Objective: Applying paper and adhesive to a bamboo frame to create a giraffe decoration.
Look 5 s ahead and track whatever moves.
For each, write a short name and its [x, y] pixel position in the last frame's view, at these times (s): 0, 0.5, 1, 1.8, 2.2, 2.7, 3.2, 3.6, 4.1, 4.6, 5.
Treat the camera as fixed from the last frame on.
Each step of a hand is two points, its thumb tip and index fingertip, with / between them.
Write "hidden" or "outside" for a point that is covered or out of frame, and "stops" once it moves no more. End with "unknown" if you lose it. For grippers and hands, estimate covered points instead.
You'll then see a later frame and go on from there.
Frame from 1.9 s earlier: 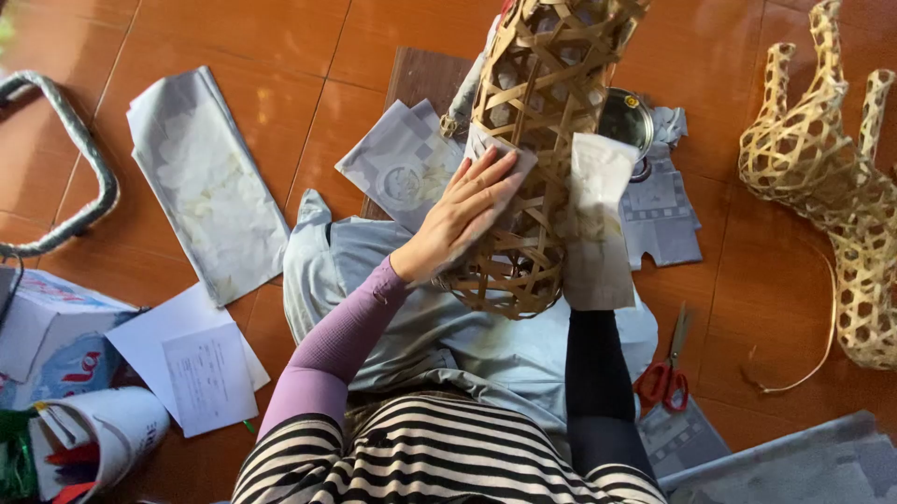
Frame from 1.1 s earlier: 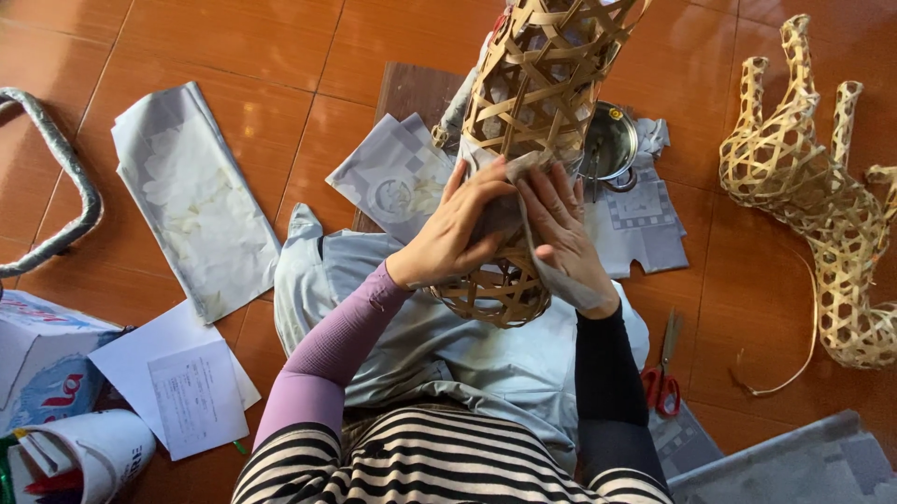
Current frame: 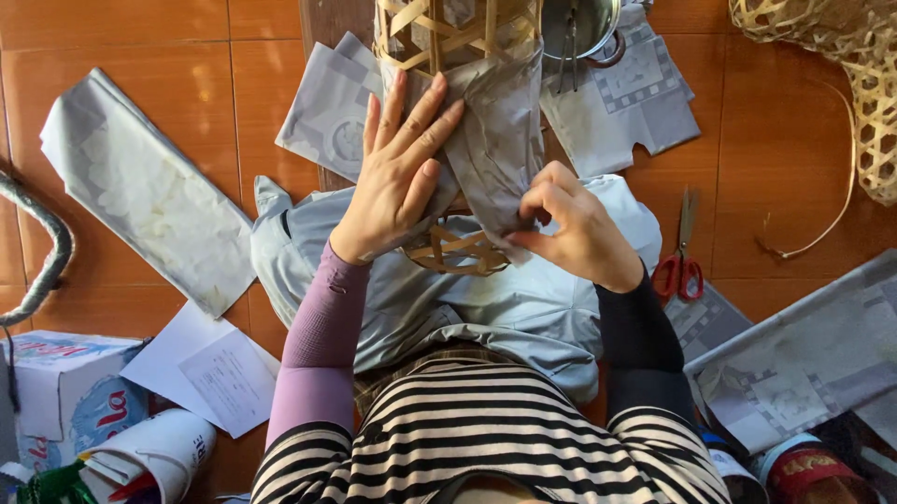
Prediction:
bamboo giraffe frame partly covered in paper: [460, 84] [456, 84] [457, 67] [451, 84] [454, 66] [433, 59] [503, 23] [549, 10] outside [512, 22] [476, 72]
pasted pale floral paper strip: [498, 144] [499, 144] [487, 141] [482, 163] [485, 150] [481, 150] [560, 115] [605, 105] outside outside hidden
left hand: [436, 157]/[457, 100] [433, 167]/[458, 104] [439, 170]/[456, 109] [421, 271]/[429, 244] [429, 268]/[433, 245] [410, 285]/[396, 260] [382, 89]/[338, 27] outside [324, 100]/[284, 86] [349, 150]/[329, 125] [339, 159]/[320, 130]
right hand: [511, 238]/[528, 212] [503, 244]/[501, 229] [438, 184]/[435, 108] [430, 194]/[426, 99] [424, 180]/[418, 104] [465, 170]/[446, 129] [505, 282]/[496, 251] [471, 235]/[470, 196] [494, 177]/[512, 134] [523, 149]/[531, 132] [506, 148]/[515, 137]

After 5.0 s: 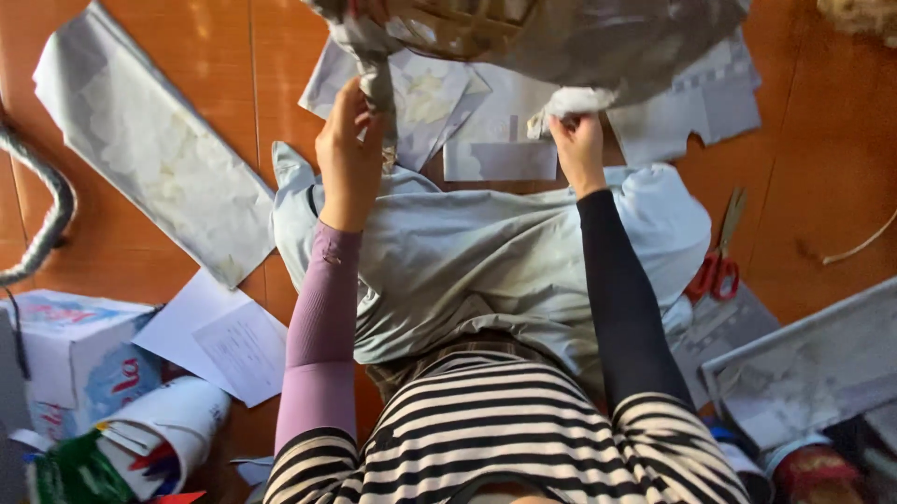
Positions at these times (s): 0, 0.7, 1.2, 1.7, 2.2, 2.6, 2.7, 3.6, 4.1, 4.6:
bamboo giraffe frame partly covered in paper: [540, 28] [492, 29] [481, 36] [505, 19] [523, 10] outside outside [360, 162] [357, 113] [357, 85]
pasted pale floral paper strip: hidden hidden [567, 9] outside outside outside outside hidden hidden hidden
left hand: [382, 115]/[365, 80] [386, 123]/[373, 90] [383, 132]/[378, 107] [397, 129]/[388, 115] [415, 138]/[388, 92] [382, 114]/[370, 87] [385, 120]/[370, 76] [449, 182]/[447, 64] [439, 175]/[453, 149] [443, 145]/[465, 99]
right hand: [550, 117]/[560, 105] [527, 134]/[550, 107] [529, 112]/[543, 99] [538, 118]/[549, 110] [573, 119]/[567, 107] [592, 104]/[588, 91] [604, 95]/[604, 78] [581, 108]/[559, 74] [572, 249]/[551, 172] [567, 241]/[574, 165]

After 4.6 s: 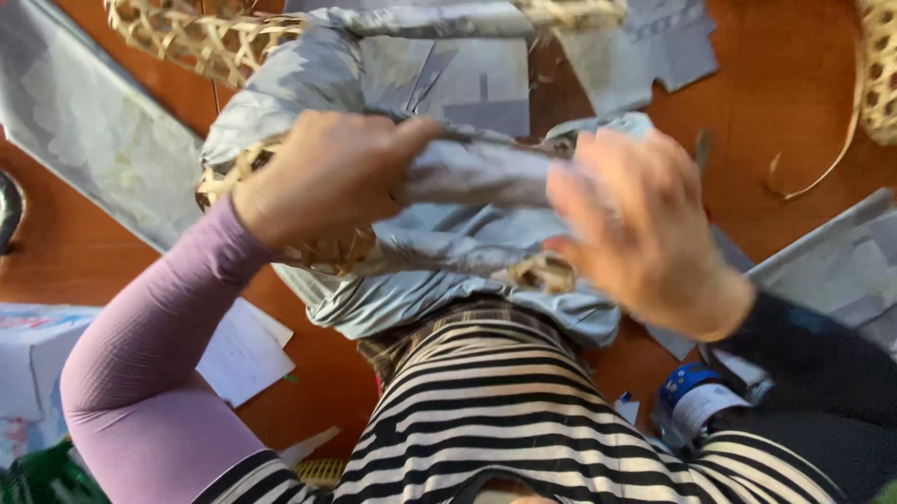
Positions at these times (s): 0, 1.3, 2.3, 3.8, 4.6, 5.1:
bamboo giraffe frame partly covered in paper: [315, 140] [516, 21] [470, 11] [312, 39] [355, 16] [360, 26]
left hand: [409, 183]/[423, 138] [267, 115]/[236, 108] [276, 115]/[238, 101] [289, 161]/[253, 150] [189, 80]/[213, 52] [186, 85]/[199, 56]
right hand: [539, 264]/[533, 196] [473, 104]/[487, 75] [460, 88]/[470, 90] [468, 54]/[467, 31] [457, 79]/[460, 72] [471, 63]/[472, 58]

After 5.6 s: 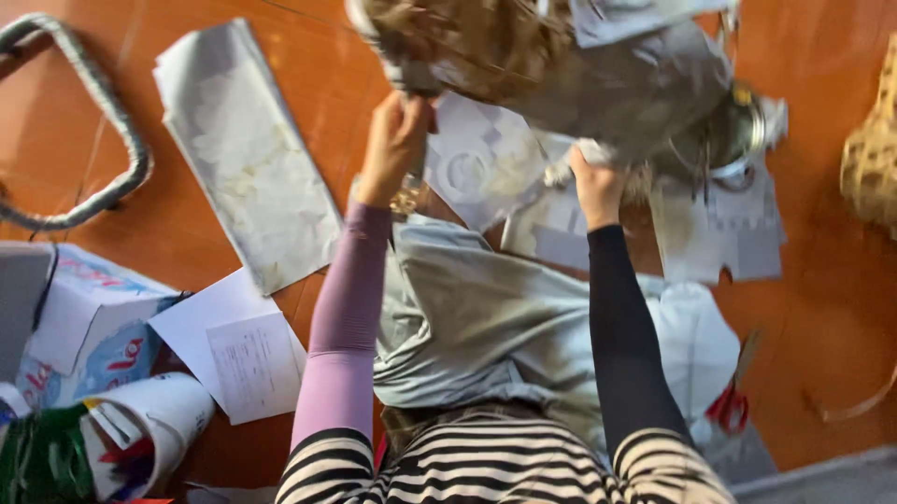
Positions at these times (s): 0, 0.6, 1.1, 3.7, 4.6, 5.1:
bamboo giraffe frame partly covered in paper: [554, 63] [539, 35] [545, 33] [226, 34] [222, 27] [222, 27]
pasted pale floral paper strip: [645, 17] outside outside hidden hidden hidden
long folded floral paper stack: [249, 154] [249, 154] [249, 154] [249, 154] [209, 204] [225, 282]
left hand: [420, 88]/[432, 102] [419, 87]/[431, 100] [416, 82]/[430, 94] [218, 26]/[228, 36] [272, 225]/[249, 215] [300, 250]/[280, 235]
right hand: [572, 144]/[571, 148] [568, 143]/[575, 135] [570, 138]/[577, 130] [550, 243]/[554, 225] [541, 228]/[546, 214] [541, 231]/[546, 217]

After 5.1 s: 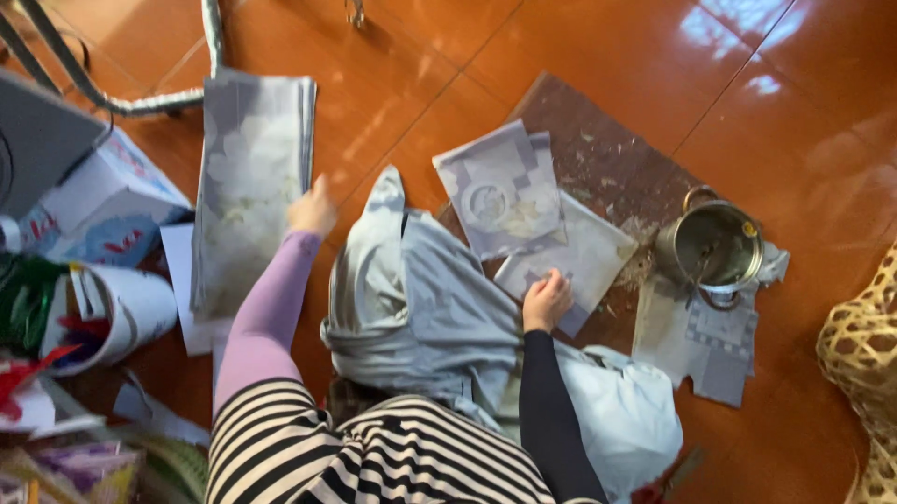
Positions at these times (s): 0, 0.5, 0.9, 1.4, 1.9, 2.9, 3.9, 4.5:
long folded floral paper stack: [255, 196] [315, 149] stops
folded grey paper with circle print: [498, 189] [498, 189] [508, 188] [518, 221] [511, 188] [484, 174] [493, 152] [493, 152]
grey paper piece with filmstrip print: [704, 340] [704, 340] [704, 340] [704, 340] [704, 340] [692, 324] [568, 241] [578, 211]
left hand: [331, 201]/[321, 180] [350, 235]/[346, 237] [460, 165]/[460, 156] [522, 211]/[521, 207] [504, 234]/[507, 223] [483, 229]/[485, 218] [517, 229]/[521, 232] [512, 202]/[520, 166]
right hand: [543, 280]/[552, 270] [538, 286]/[546, 272] [538, 285]/[548, 269] [452, 376]/[451, 344] outside/[546, 460] [619, 325]/[619, 325] [599, 247]/[600, 252] [696, 282]/[703, 283]

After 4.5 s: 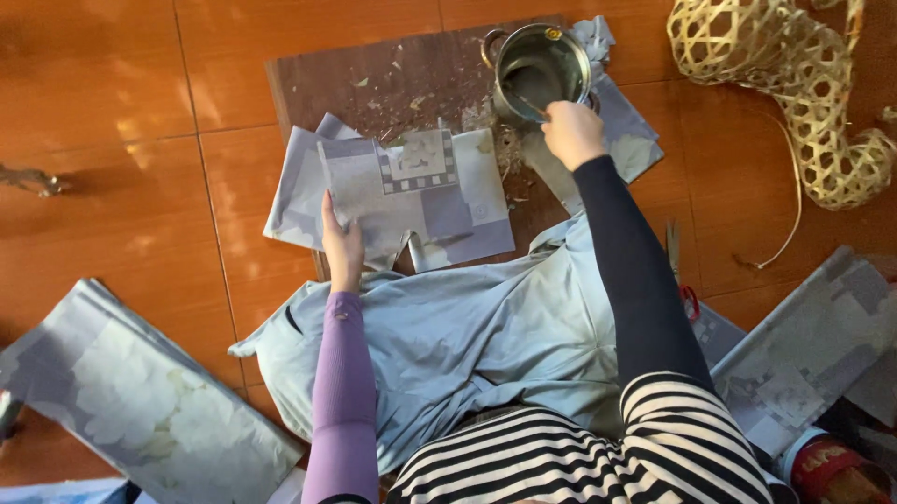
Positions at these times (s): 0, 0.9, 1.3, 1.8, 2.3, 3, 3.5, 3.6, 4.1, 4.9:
grey paper piece with filmstrip print: [399, 182] [387, 183] [392, 184] [389, 186] [395, 183] [392, 186] [382, 184] [380, 184] [381, 185] [375, 181]
chopstick glue applicator: [533, 106] [406, 162] [468, 233] [451, 191] [494, 136] [522, 128] [346, 193] [330, 188] [364, 272] [435, 203]
left hand: [353, 220]/[324, 190] [353, 230]/[350, 206] [353, 229]/[350, 206] [351, 230]/[347, 207] [354, 228]/[346, 202] [354, 222]/[335, 212] [356, 230]/[359, 223] [354, 227]/[358, 223] [342, 229]/[349, 222] [335, 229]/[341, 224]
right hand: [545, 124]/[550, 119] [456, 204]/[439, 176] [510, 275]/[495, 245] [492, 232]/[484, 201] [519, 180]/[518, 160] [540, 169]/[527, 167] [405, 223]/[380, 198] [390, 222]/[366, 196] [420, 304]/[403, 281] [467, 244]/[460, 226]

